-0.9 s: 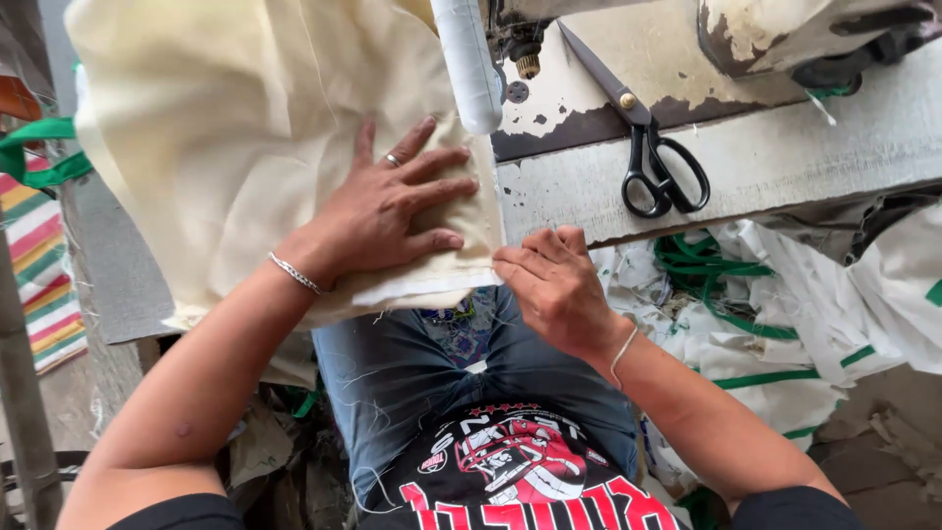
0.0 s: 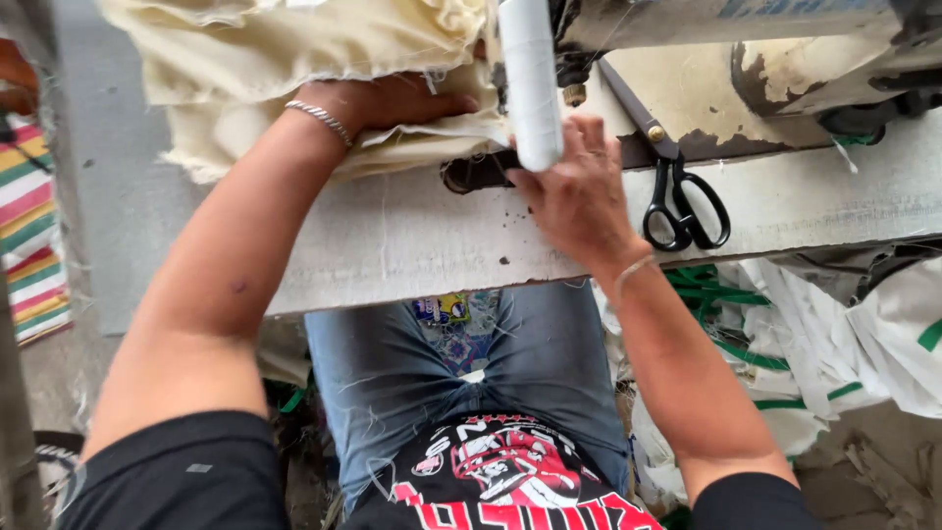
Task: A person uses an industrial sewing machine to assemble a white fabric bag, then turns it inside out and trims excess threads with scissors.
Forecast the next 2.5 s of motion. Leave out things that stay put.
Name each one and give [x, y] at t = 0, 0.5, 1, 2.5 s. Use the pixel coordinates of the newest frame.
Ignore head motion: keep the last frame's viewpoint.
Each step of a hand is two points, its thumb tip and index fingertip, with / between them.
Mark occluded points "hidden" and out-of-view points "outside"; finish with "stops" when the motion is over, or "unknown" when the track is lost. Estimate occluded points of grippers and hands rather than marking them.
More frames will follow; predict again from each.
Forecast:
cream fabric bag: [316, 74] outside [172, 66] [184, 198]
black-handled scissors: [667, 159] [667, 159] [664, 160] [483, 369]
left hand: [476, 106]/[447, 65] outside [373, 117]/[372, 59] [308, 232]/[280, 230]
right hand: [507, 172]/[523, 140] [666, 154]/[681, 122] [670, 206]/[674, 172] [522, 378]/[518, 325]

